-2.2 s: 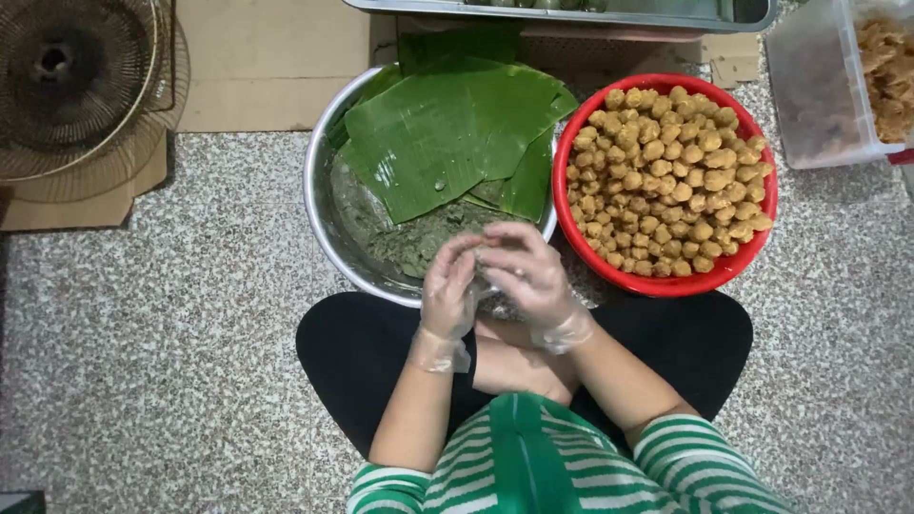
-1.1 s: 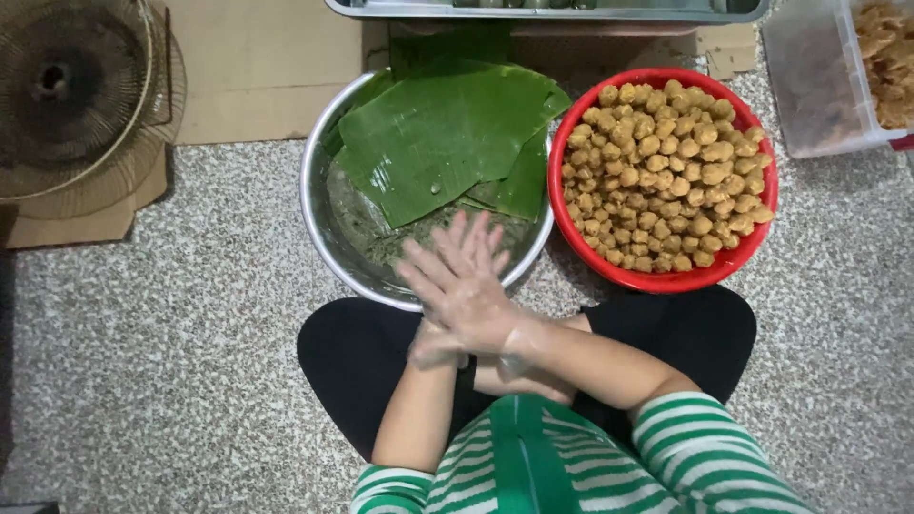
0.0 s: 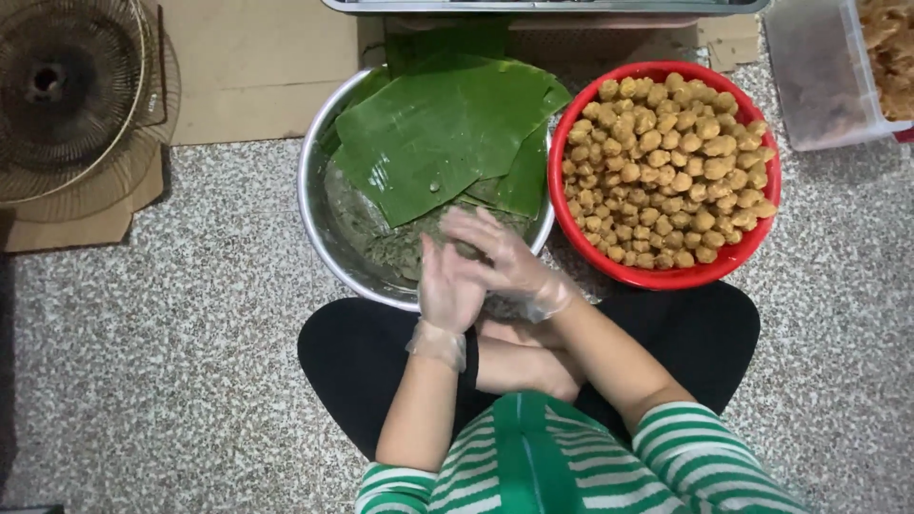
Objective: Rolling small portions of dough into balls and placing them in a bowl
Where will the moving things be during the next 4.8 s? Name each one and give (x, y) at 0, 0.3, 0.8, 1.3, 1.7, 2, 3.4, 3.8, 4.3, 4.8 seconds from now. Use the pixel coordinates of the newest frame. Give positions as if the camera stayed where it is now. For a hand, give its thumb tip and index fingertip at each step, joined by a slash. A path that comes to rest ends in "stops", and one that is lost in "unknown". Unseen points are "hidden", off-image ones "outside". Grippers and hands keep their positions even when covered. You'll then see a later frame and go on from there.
gray-green dough ball: (468, 251) (513, 223) (431, 255) (451, 248) (447, 249) (464, 257) (468, 266) (462, 270) (462, 259) (461, 247)
left hand: (421, 237)/(467, 214) (386, 244)/(400, 231) (404, 236)/(427, 224) (423, 234)/(449, 216) (428, 239)/(445, 217) (451, 246)/(450, 221) (444, 241)/(480, 253) (456, 240)/(464, 244) (391, 230)/(431, 188) (405, 237)/(446, 203)
right hand: (453, 277)/(443, 230) (528, 185)/(509, 212) (476, 256)/(482, 259) (463, 279)/(465, 275) (485, 258)/(486, 250) (483, 265)/(465, 230) (476, 226)/(471, 225) (471, 236)/(475, 234) (424, 284)/(442, 190) (403, 334)/(388, 234)

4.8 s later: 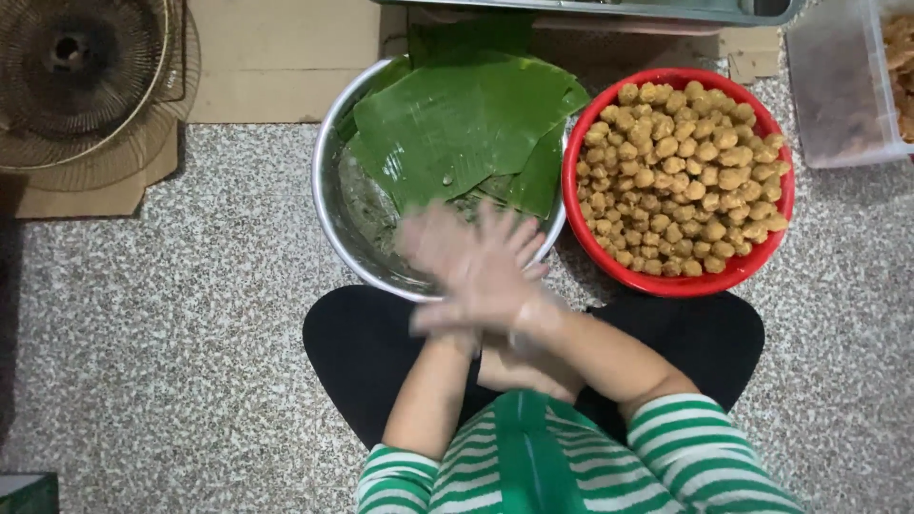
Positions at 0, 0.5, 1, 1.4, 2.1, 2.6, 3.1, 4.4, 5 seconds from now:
gray-green dough ball: (474, 246) (475, 234) (523, 147) hidden hidden hidden hidden hidden hidden
gray-green dough ball: hidden hidden hidden hidden hidden (505, 213) (496, 255) hidden (483, 249)
left hand: (420, 232)/(461, 201) (422, 217)/(472, 197) (408, 233)/(431, 213) (419, 238)/(447, 219) (392, 233)/(416, 214) (462, 234)/(446, 212) (483, 247)/(464, 203) (412, 218)/(451, 199) (488, 241)/(485, 219)
right hand: (415, 327)/(405, 227) (530, 168)/(477, 153) (531, 121)/(520, 124) outside (472, 268)/(483, 227) (477, 240)/(481, 217) (467, 275)/(473, 254) (435, 274)/(428, 215) (464, 251)/(470, 216)

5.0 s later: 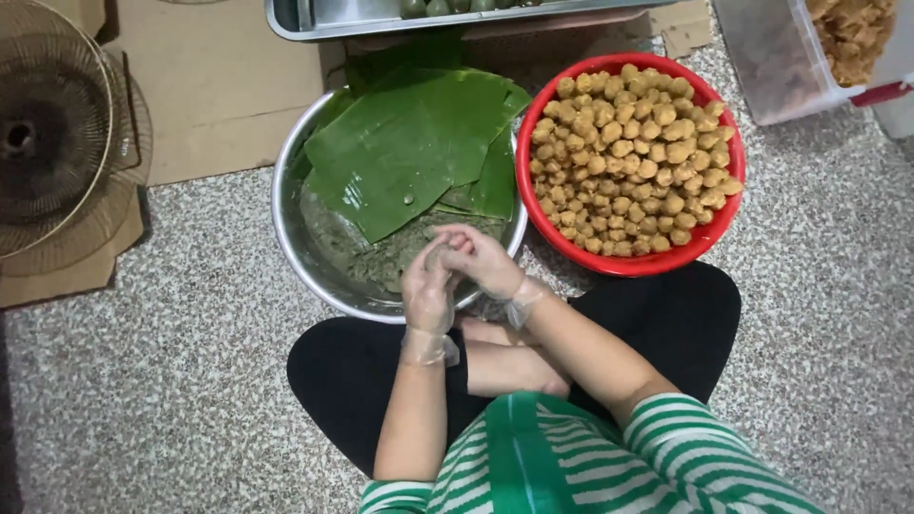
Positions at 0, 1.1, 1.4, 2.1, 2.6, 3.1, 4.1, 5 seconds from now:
gray-green dough ball: (446, 260) (440, 256) (446, 254) (459, 260) (464, 264) (473, 263) (465, 268) (463, 270)
yellow filling ball: hidden hidden hidden (451, 263) (464, 273) (476, 261) (464, 267) hidden
left hand: (447, 252)/(443, 230) (426, 252)/(435, 227) (441, 251)/(441, 229) (429, 256)/(451, 227) (473, 276)/(461, 237) (473, 280)/(463, 245) (450, 263)/(461, 244) (450, 277)/(459, 246)
right hand: (427, 266)/(428, 230) (481, 218)/(485, 204) (564, 131)/(564, 116) (453, 274)/(456, 252) (468, 287)/(460, 251) (484, 276)/(470, 244) (465, 291)/(459, 249) (464, 294)/(461, 258)

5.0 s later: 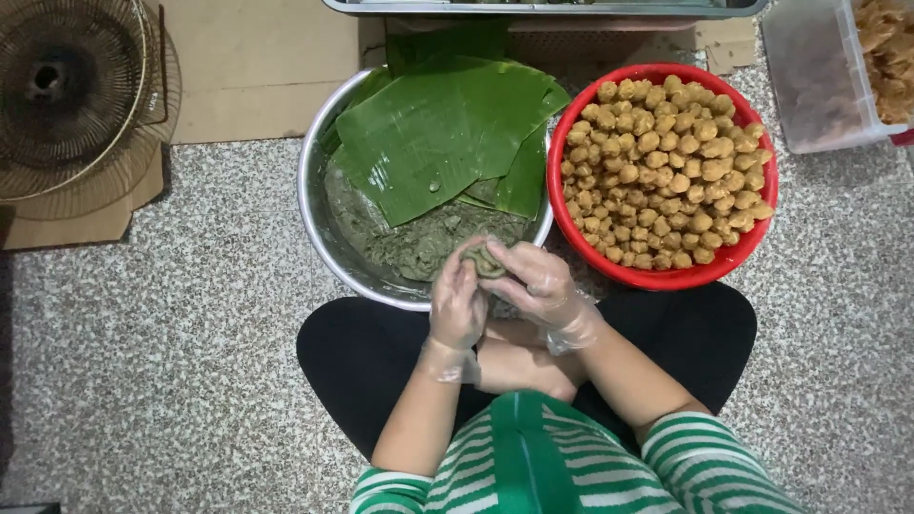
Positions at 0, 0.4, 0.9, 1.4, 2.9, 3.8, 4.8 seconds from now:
gray-green dough ball: (486, 260) (498, 275) (506, 266) (500, 266) (503, 271) (463, 259) (482, 267)
left hand: (473, 265)/(484, 235) (483, 281)/(485, 253) (497, 280)/(490, 252) (491, 266)/(492, 241) (491, 270)/(498, 250) (441, 245)/(465, 231) (472, 259)/(482, 245)
right hand: (483, 284)/(485, 248) (499, 300)/(493, 261) (502, 280)/(496, 249) (485, 285)/(489, 243) (491, 288)/(489, 259) (480, 259)/(481, 239) (476, 268)/(482, 259)

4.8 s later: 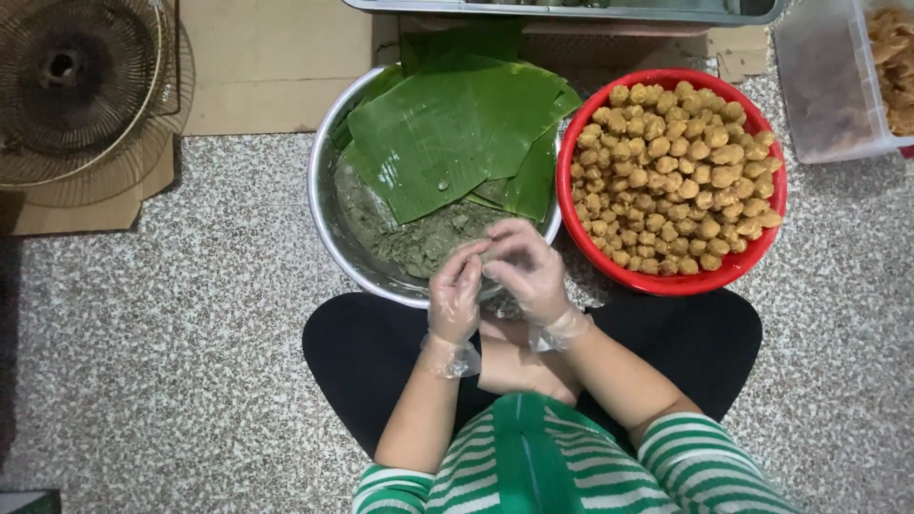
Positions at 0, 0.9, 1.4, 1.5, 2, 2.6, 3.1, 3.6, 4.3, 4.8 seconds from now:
gray-green dough ball: (488, 266) hidden hidden hidden hidden (520, 222) (623, 27) hidden hidden hidden
gray-green dough ball: hidden hidden hidden hidden hidden hidden hidden hidden (479, 232) (473, 258)
left hand: (479, 256)/(489, 244) (473, 243)/(473, 223) (422, 238)/(461, 215) (438, 238)/(476, 225) (432, 246)/(467, 220) (430, 238)/(451, 207) (432, 249)/(464, 228) (434, 239)/(453, 243) (432, 221)/(437, 224) (472, 231)/(473, 239)
right hand: (483, 266)/(489, 257) (457, 267)/(452, 194) (419, 308)/(419, 229) (437, 250)/(451, 179) (409, 312)/(397, 243) (513, 230)/(505, 196) outside/(625, 1) (522, 198)/(528, 185) (468, 245)/(474, 232) (459, 274)/(470, 249)

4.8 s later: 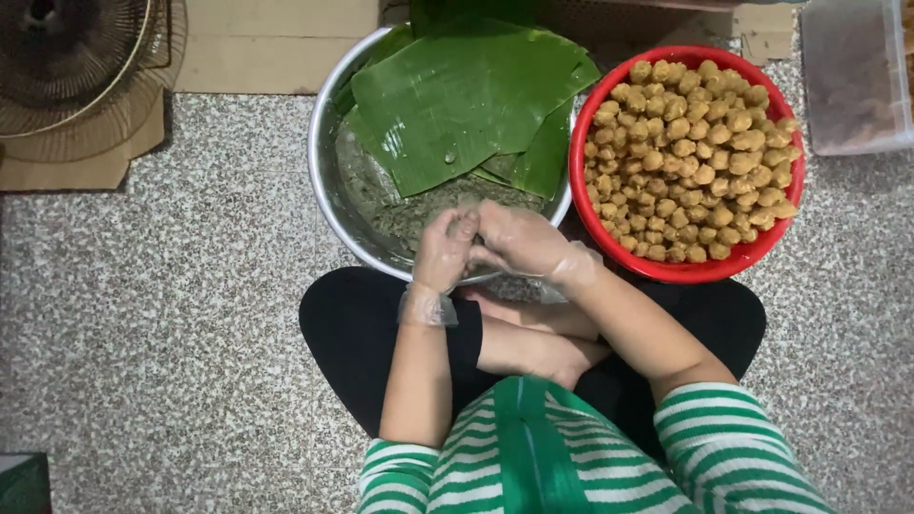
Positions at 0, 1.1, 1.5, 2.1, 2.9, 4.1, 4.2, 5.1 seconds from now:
gray-green dough ball: (476, 238) hidden hidden (475, 224) (506, 220) (519, 232) (517, 231) (511, 248)
left hand: (475, 210)/(475, 218) (408, 215)/(455, 191) (424, 212)/(455, 177) (452, 217)/(474, 207) (486, 220)/(513, 206) (517, 244)/(522, 209) (515, 245)/(514, 206) (499, 243)/(504, 219)
right hand: (461, 255)/(473, 229) (438, 241)/(428, 184) (422, 296)/(415, 202) (469, 226)/(472, 203) (506, 232)/(513, 202) (508, 256)/(515, 210) (510, 251)/(517, 214) (514, 270)/(515, 231)

